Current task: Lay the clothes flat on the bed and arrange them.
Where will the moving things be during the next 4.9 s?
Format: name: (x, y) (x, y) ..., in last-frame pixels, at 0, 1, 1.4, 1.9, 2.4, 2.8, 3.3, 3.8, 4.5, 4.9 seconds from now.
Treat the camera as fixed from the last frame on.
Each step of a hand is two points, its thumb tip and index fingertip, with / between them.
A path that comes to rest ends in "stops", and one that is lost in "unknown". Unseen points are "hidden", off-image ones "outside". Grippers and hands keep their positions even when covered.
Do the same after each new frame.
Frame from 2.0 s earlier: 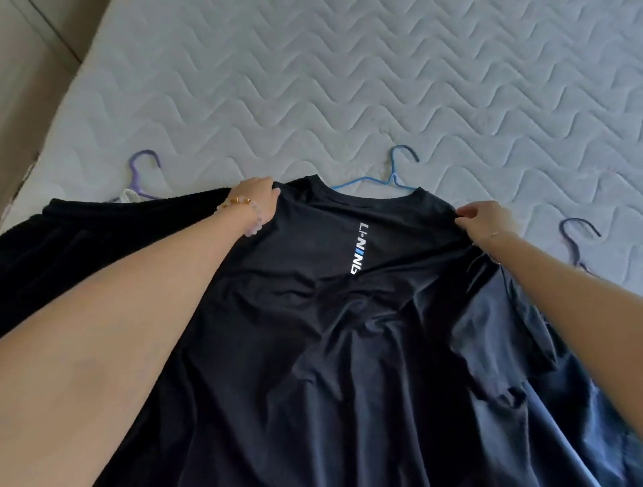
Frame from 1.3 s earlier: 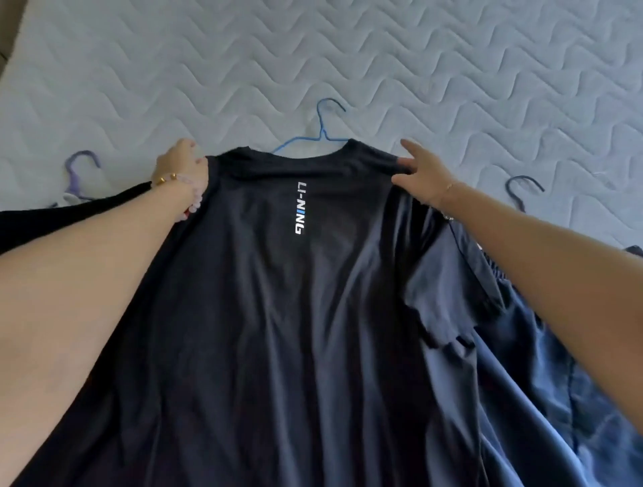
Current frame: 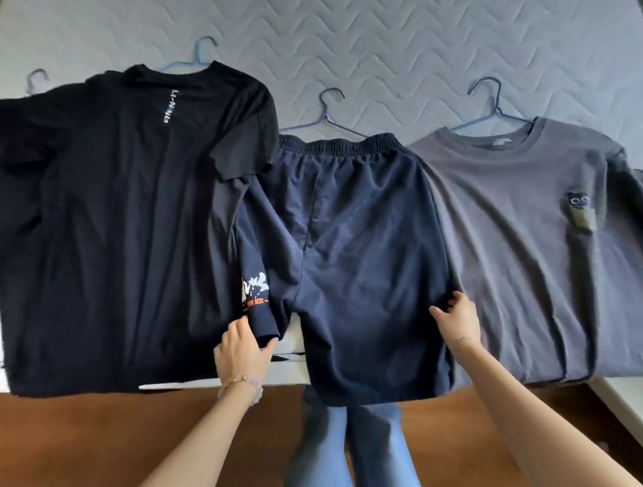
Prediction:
navy printed shorts on a purple hanger: (342, 256) (351, 254) (360, 250) (364, 250) (360, 247) (350, 249) (353, 250) (350, 249) (348, 254) (341, 259)
left hand: (275, 340)/(247, 325) (246, 346)/(250, 351) (299, 350)/(299, 340) (256, 366)/(243, 373) (233, 375)/(241, 392) (171, 362)/(182, 365) (248, 387)/(233, 347) (204, 354)/(204, 356) (149, 375)/(163, 362) (125, 399)/(140, 381)
right hand: (429, 307)/(451, 292) (446, 257)/(447, 246) (303, 349)/(307, 347) (300, 341)/(307, 348) (324, 338)/(322, 343) (287, 354)/(289, 358) (281, 348)/(280, 346) (261, 345)/(262, 349) (307, 359)/(304, 328) (328, 387)/(313, 340)

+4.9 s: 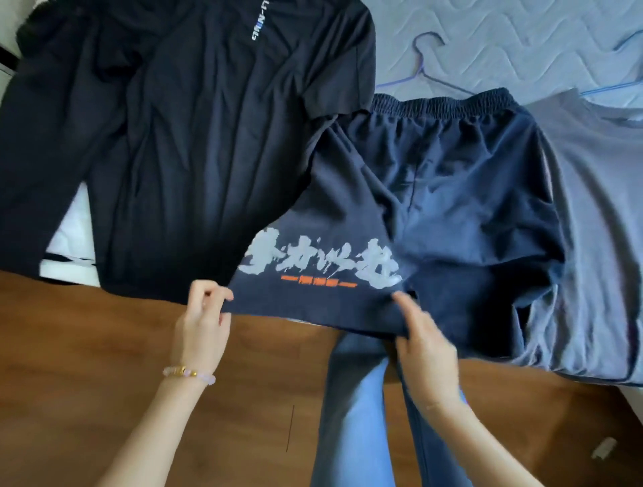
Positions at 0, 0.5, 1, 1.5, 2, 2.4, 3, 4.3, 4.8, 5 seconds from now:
navy printed shorts on a purple hanger: (417, 221) (404, 221) (388, 224) (386, 222) (389, 225) (409, 242) (428, 237) outside hidden hidden
left hand: (216, 315)/(230, 303) (277, 286)/(266, 285) (232, 267)/(233, 264) (420, 317)/(389, 314) (401, 321)/(407, 313) (449, 378)/(455, 379) (348, 138)/(351, 129) outside unknown
right hand: (401, 343)/(392, 297) (366, 324)/(375, 332) (381, 354)/(376, 350) (538, 272)/(543, 254) (547, 286)/(524, 278) (605, 312)/(610, 323) (524, 119)/(515, 106) outside unknown

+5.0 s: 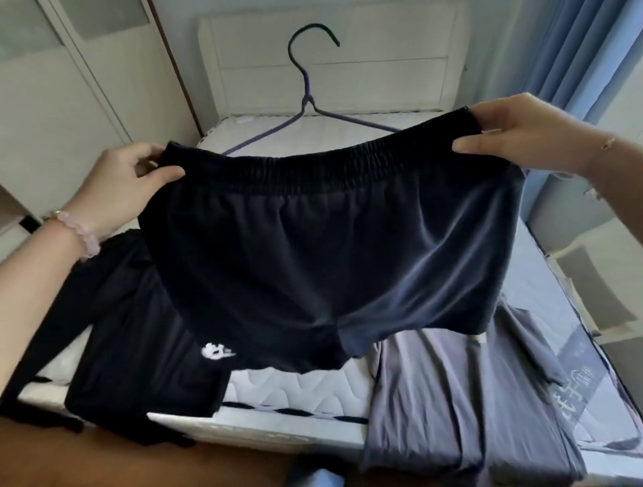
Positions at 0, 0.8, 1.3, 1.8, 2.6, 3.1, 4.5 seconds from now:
navy printed shorts on a purple hanger: (337, 256) (309, 356) (259, 323) stops
gray cat-print T-shirt on a blue hanger: (467, 397) (467, 397) (467, 397) (467, 397) (467, 397) (468, 310) (480, 309)
left hand: (180, 169)/(187, 163) (267, 245)/(264, 246) (275, 250)/(277, 247) (366, 396)/(373, 389) (420, 305)/(414, 294) (381, 276)/(372, 273) (399, 266)/(389, 259)
right hand: (451, 146)/(437, 133) (354, 256)/(355, 253) (371, 265)/(373, 257) (489, 412)/(487, 403) (518, 309)/(521, 305) (489, 286)/(491, 288) (526, 284)/(520, 270)

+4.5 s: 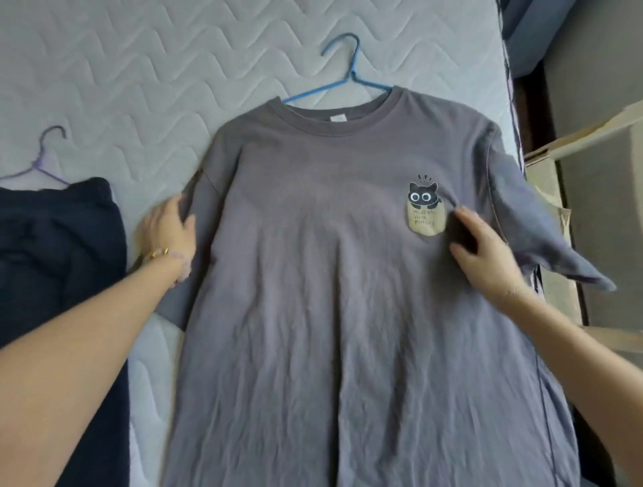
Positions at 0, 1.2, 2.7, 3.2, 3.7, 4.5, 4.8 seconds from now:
gray cat-print T-shirt on a blue hanger: (352, 301) (351, 315) (331, 347) (343, 363) (330, 371) (331, 352) (331, 352)
left hand: (191, 219)/(177, 202) (115, 264)/(126, 242) outside outside (285, 473)/(283, 435) (333, 398)/(318, 336) (330, 385)/(322, 336)
right hand: (455, 251)/(454, 214) (413, 362)/(414, 326) outside outside (551, 326)/(553, 333) (613, 267)/(604, 268) (454, 325)/(429, 296)

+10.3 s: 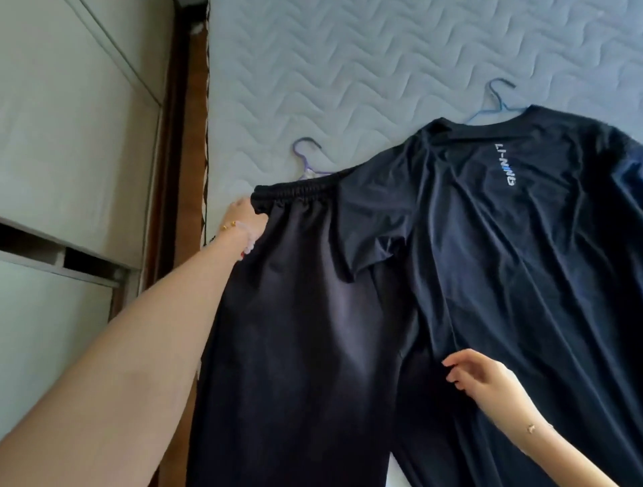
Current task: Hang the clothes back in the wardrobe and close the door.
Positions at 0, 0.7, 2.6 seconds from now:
black pants on a purple hanger: (301, 346) (269, 404) hidden
left hand: (260, 213)/(254, 211) (100, 275)/(109, 276) unknown
right hand: (458, 381)/(441, 374) outside/(495, 483) unknown

